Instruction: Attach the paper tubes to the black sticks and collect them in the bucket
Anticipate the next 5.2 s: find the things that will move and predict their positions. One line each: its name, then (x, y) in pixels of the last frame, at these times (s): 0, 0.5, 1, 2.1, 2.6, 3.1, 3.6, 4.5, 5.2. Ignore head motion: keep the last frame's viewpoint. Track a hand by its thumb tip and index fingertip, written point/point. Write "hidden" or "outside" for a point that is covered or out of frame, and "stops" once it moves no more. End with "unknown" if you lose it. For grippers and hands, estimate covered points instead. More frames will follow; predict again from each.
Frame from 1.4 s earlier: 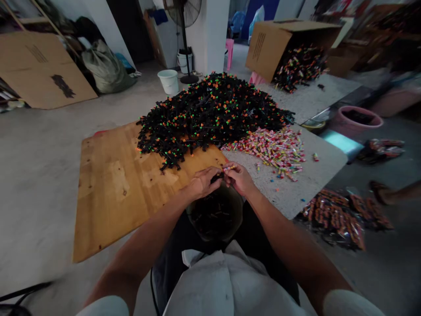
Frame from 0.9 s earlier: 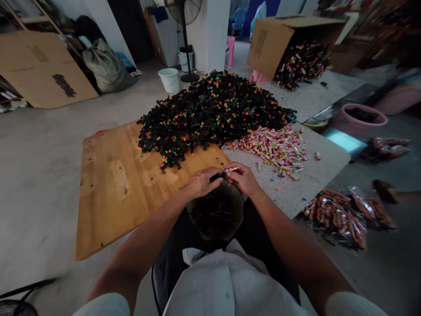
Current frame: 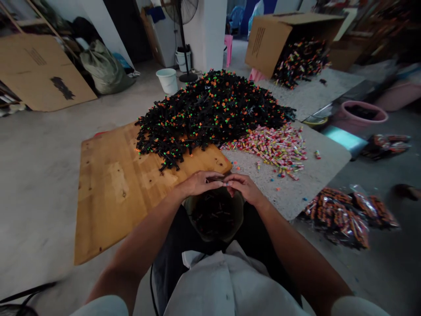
black plastic stick: hidden hidden (178, 157) (197, 169) (194, 172) (200, 186) hidden hidden hidden
pink paper tube: hidden hidden (247, 171) (211, 178) (206, 186) (220, 196) hidden hidden hidden
left hand: (221, 181)/(223, 179) (194, 152)/(189, 150) (178, 158)/(179, 160) (184, 153)/(187, 158) (182, 157)/(185, 162) (181, 162)/(188, 167) (176, 166)/(173, 161) (190, 155)/(191, 158) (189, 159)/(192, 163)
right hand: (227, 183)/(224, 186) (255, 163)/(258, 163) (246, 173)/(246, 173) (210, 179)/(212, 179) (205, 189)/(207, 188) (217, 197)/(219, 198) unknown

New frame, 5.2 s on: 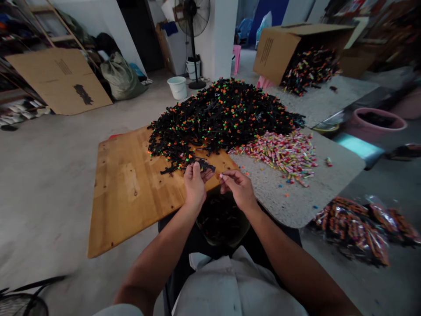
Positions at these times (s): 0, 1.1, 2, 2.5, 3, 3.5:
black plastic stick: (205, 165) (213, 175) hidden hidden hidden hidden
black plastic stick: hidden hidden (197, 176) (212, 176) (211, 180) hidden
left hand: (200, 162)/(202, 166) (203, 171)/(207, 175) (197, 180)/(198, 174) (215, 178)/(219, 175) (218, 184)/(218, 190) (203, 178)/(203, 180)
right hand: (223, 174)/(223, 175) (230, 176)/(231, 180) (256, 161)/(258, 162) (224, 175)/(220, 176) (224, 176)/(221, 179) (234, 182)/(233, 185)

